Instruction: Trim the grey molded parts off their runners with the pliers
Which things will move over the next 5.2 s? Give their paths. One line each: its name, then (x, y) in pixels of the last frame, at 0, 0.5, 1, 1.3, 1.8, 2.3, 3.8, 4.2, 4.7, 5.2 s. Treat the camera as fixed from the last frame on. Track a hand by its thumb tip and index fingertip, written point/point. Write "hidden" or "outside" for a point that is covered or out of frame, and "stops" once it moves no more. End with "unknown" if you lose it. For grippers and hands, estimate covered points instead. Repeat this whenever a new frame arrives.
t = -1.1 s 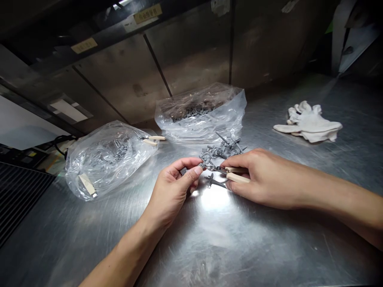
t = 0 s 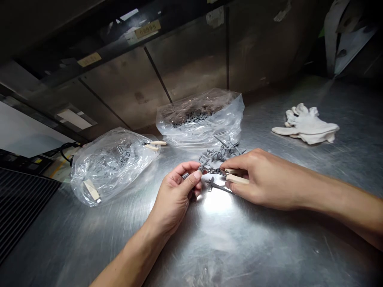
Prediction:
cream-handled cutting pliers: (232, 176) (232, 177) (231, 176) (238, 163) (242, 146) (238, 164) (232, 172) (232, 172) (238, 160) (239, 152)
left hand: (205, 172)/(200, 168) (204, 172)/(201, 168) (204, 172)/(202, 169) (203, 171)/(200, 168) (208, 174)/(205, 170) (206, 174)/(205, 171) (206, 175)/(208, 171) (206, 175)/(207, 170) (203, 174)/(204, 169) (203, 170)/(202, 177)
right hand: (234, 182)/(227, 187) (233, 179)/(229, 183) (232, 182)/(229, 189) (229, 171)/(230, 178) (235, 153)/(231, 151) (236, 164)/(221, 157) (235, 168)/(227, 170) (234, 168)/(227, 170) (239, 157)/(228, 155) (238, 157)/(235, 153)

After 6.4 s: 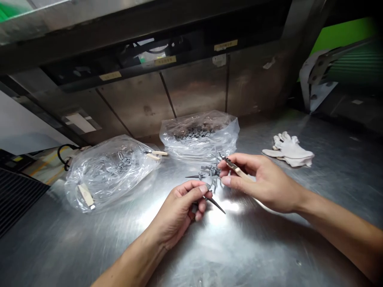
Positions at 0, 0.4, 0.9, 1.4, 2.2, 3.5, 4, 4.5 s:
cream-handled cutting pliers: (235, 168) (230, 192) (231, 189) (231, 190) (231, 190) (232, 188) (237, 172) (227, 186)
grey plastic runner with molded parts: (212, 180) (206, 174) (207, 176) (208, 177) (210, 175) (213, 185) (219, 187) (213, 185)
left hand: (209, 185)/(209, 191) (201, 178)/(200, 180) (204, 180)/(202, 181) (207, 182)/(206, 183) (205, 183)/(205, 182) (205, 183)/(206, 184) (204, 185)/(206, 179) (202, 185)/(206, 180)
right hand: (224, 180)/(222, 176) (226, 200)/(226, 205) (224, 195)/(230, 200) (225, 196)/(231, 201) (228, 194)/(234, 202) (225, 200)/(236, 209) (227, 182)/(229, 183) (229, 189)/(220, 186)

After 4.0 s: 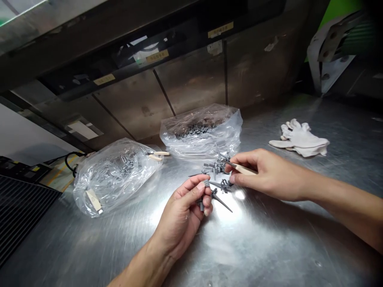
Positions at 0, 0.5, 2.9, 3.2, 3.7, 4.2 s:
cream-handled cutting pliers: (241, 168) (231, 183) (223, 194) (234, 188) stops
grey plastic runner with molded parts: (223, 186) (216, 184) hidden (207, 173) (213, 178) (215, 180)
left hand: (206, 184)/(208, 178) (204, 185)/(208, 179) (195, 177)/(194, 176) (201, 180)/(198, 177) (206, 181)/(202, 179) (206, 182)/(204, 181)
right hand: (230, 179)/(233, 181) (233, 186)/(224, 184) (214, 212)/(206, 192) (224, 198)/(219, 196) (229, 198)/(225, 201) (231, 196)/(223, 195)

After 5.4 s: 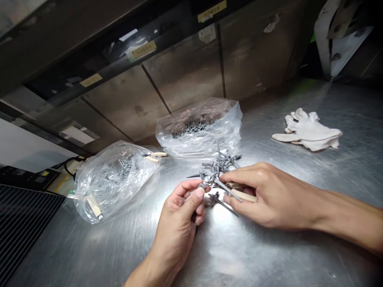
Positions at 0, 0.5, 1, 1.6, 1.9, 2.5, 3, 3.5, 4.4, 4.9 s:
cream-handled cutting pliers: (237, 191) (246, 165) (235, 190) (230, 181) (232, 178) (235, 182) (251, 164) (243, 192) stops
grey plastic runner with molded parts: hidden hidden hidden hidden (212, 180) (212, 188) (206, 179) (208, 179) (217, 187) (217, 188)
left hand: (204, 187)/(202, 184) (199, 184)/(202, 179) (204, 186)/(201, 199) (183, 186)/(181, 196) (180, 197)/(180, 205) (204, 196)/(217, 188) (204, 187)/(201, 183) (208, 191)/(206, 184) (213, 193)/(213, 186) (214, 195)/(212, 187)
right hand: (232, 197)/(232, 201) (232, 174)/(224, 168) (240, 195)/(221, 184) (229, 189)/(214, 178) (225, 193)/(212, 180) (232, 202)/(216, 188) (246, 174)/(233, 162) (239, 199)/(224, 196) (236, 200)/(229, 199) (230, 203)/(225, 203)

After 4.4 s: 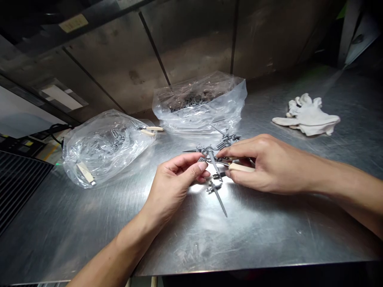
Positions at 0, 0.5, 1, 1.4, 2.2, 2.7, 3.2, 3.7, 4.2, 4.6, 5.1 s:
cream-handled cutting pliers: (236, 165) (235, 166) (241, 156) (245, 147) (237, 155) (237, 162) (236, 164) (236, 165) (237, 166) (237, 165) (259, 133)
grey plastic runner with molded parts: (212, 158) (212, 159) (217, 153) (221, 148) (204, 151) (199, 153) (203, 152) (207, 153) (208, 153) (207, 153) (222, 157)
left hand: (208, 163)/(208, 158) (208, 165)/(207, 159) (206, 163)/(206, 158) (200, 161)/(199, 158) (203, 161)/(207, 156) (198, 159)/(196, 157) (204, 161)/(199, 156) (206, 163)/(203, 158) (206, 163)/(202, 159) (206, 162)/(202, 158) (196, 161)/(199, 158)

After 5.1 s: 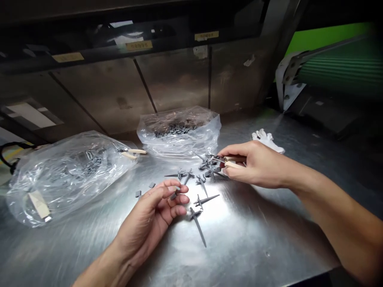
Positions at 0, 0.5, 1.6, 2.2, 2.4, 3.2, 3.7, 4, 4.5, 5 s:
cream-handled cutting pliers: (230, 162) (223, 157) (224, 185) (217, 194) (216, 194) (217, 195) (216, 195) (221, 184) (212, 192) (211, 176)
grey plastic runner with molded parts: (202, 183) (202, 183) (197, 184) (196, 182) (196, 183) (197, 183) (198, 182) (189, 185) stops
left hand: (177, 189)/(181, 185) (186, 196)/(187, 197) (187, 192)/(186, 188) (188, 193)/(185, 186) (188, 192)/(185, 185) (191, 193)/(190, 187) (190, 193)/(189, 186) (190, 193)/(189, 185) (176, 184)/(179, 190) (176, 187)/(180, 185)
right hand: (227, 168)/(216, 164) (220, 162)/(216, 156) (213, 198)/(207, 194) (213, 200)/(214, 207) (211, 202)/(210, 207) (211, 206)/(208, 210) (212, 202)/(216, 211) (215, 195)/(214, 197) (210, 198)/(193, 188) (205, 186)/(194, 170)

